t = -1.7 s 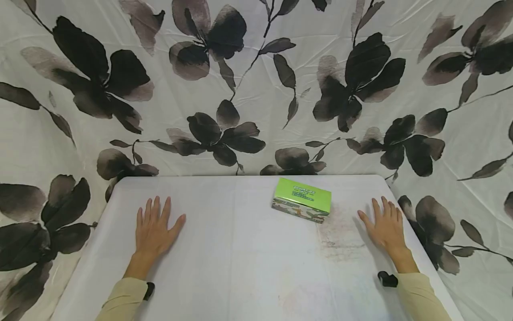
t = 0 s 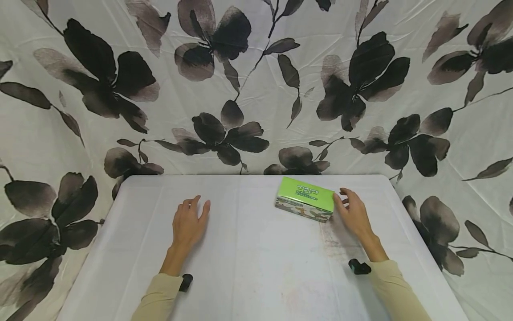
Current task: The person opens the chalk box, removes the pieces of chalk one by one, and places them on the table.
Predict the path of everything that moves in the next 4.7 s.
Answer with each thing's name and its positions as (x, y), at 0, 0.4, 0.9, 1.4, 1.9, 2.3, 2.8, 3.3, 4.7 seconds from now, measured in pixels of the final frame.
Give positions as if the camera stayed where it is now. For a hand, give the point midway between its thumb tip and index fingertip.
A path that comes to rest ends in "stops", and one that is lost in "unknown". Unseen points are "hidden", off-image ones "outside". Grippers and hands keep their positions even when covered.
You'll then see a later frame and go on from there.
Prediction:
green-lidded chalk box: (305, 199) (305, 199) (299, 200) (290, 201) (279, 202) (274, 204) (274, 207) (274, 214) (273, 222)
left hand: (198, 199) (206, 199) (215, 198) (226, 198) (239, 195) (242, 193) (241, 197) (241, 204) (246, 220)
right hand: (329, 190) (322, 191) (315, 191) (305, 191) (295, 191) (288, 191) (288, 194) (290, 201) (270, 221)

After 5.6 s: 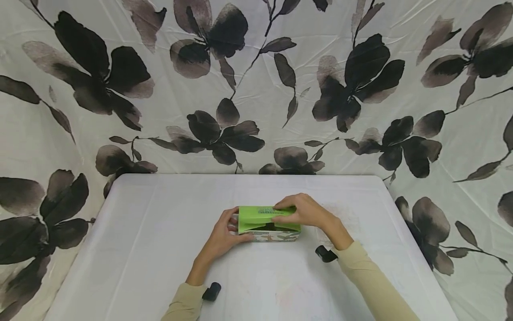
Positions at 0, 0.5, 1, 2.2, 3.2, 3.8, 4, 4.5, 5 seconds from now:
right hand: (265, 216) (284, 203) (289, 209) (286, 196) (288, 200) (287, 211) (284, 217) (282, 220) (292, 218)

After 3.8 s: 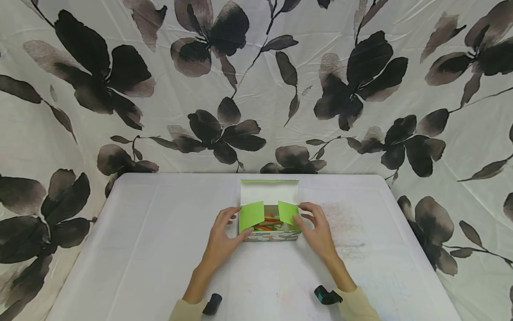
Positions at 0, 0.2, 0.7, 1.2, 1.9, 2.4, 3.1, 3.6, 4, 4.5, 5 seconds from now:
left hand: (240, 218) (241, 219) (243, 221) (234, 221) (226, 228) (228, 231) (228, 232) (229, 214) (228, 206) (233, 210) (233, 210)
right hand: (289, 210) (286, 217) (284, 219) (294, 217) (301, 225) (296, 230) (293, 231) (297, 230) (296, 233) (288, 235) (279, 215)

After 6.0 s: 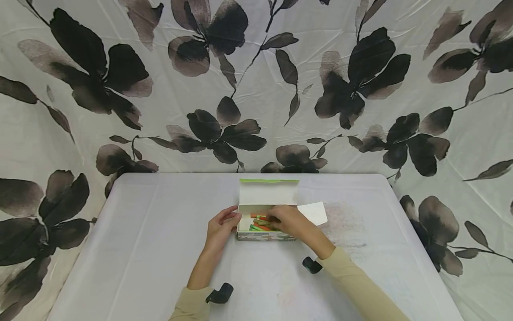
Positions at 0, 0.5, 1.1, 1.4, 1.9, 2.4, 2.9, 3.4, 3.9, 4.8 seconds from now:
olive-brown chalk stick: (265, 223) (266, 222) (281, 205) (294, 198) (319, 192) (335, 200) (336, 213) (334, 219) stops
right hand: (261, 224) (262, 223) (276, 208) (288, 200) (312, 194) (327, 200) (328, 213) (327, 220) (329, 213) (306, 194)

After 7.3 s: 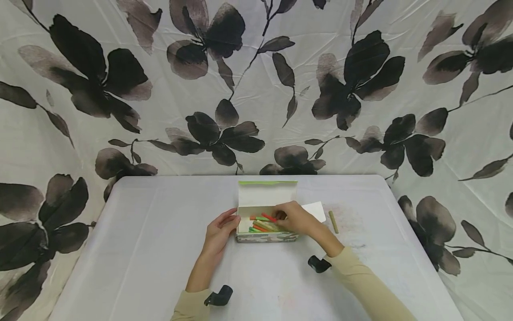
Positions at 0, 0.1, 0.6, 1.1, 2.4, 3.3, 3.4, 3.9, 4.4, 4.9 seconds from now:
red chalk stick: (271, 218) (273, 215) (291, 203) (315, 196) (342, 223) stops
right hand: (266, 220) (269, 218) (284, 207) (308, 199) (333, 225) (333, 206) (332, 203) (315, 197) (288, 200) (268, 212)

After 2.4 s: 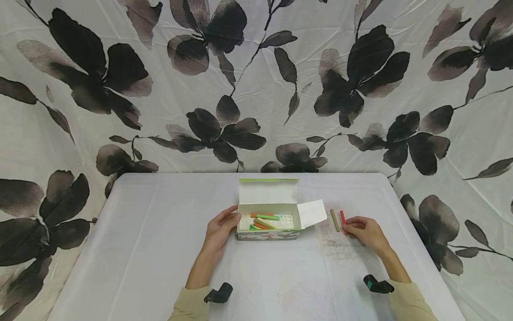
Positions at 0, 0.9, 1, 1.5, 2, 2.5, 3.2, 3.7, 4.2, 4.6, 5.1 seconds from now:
pale yellow chalk stick: (269, 224) (269, 224) (269, 224) (269, 224) (269, 224) (269, 224) (267, 223) (269, 220) (279, 211) (294, 200) (318, 194)
right hand: (335, 223) (335, 204) (333, 202) (316, 195) (289, 198) (269, 210) (262, 223) (263, 220) (272, 211) (288, 201) (311, 195)

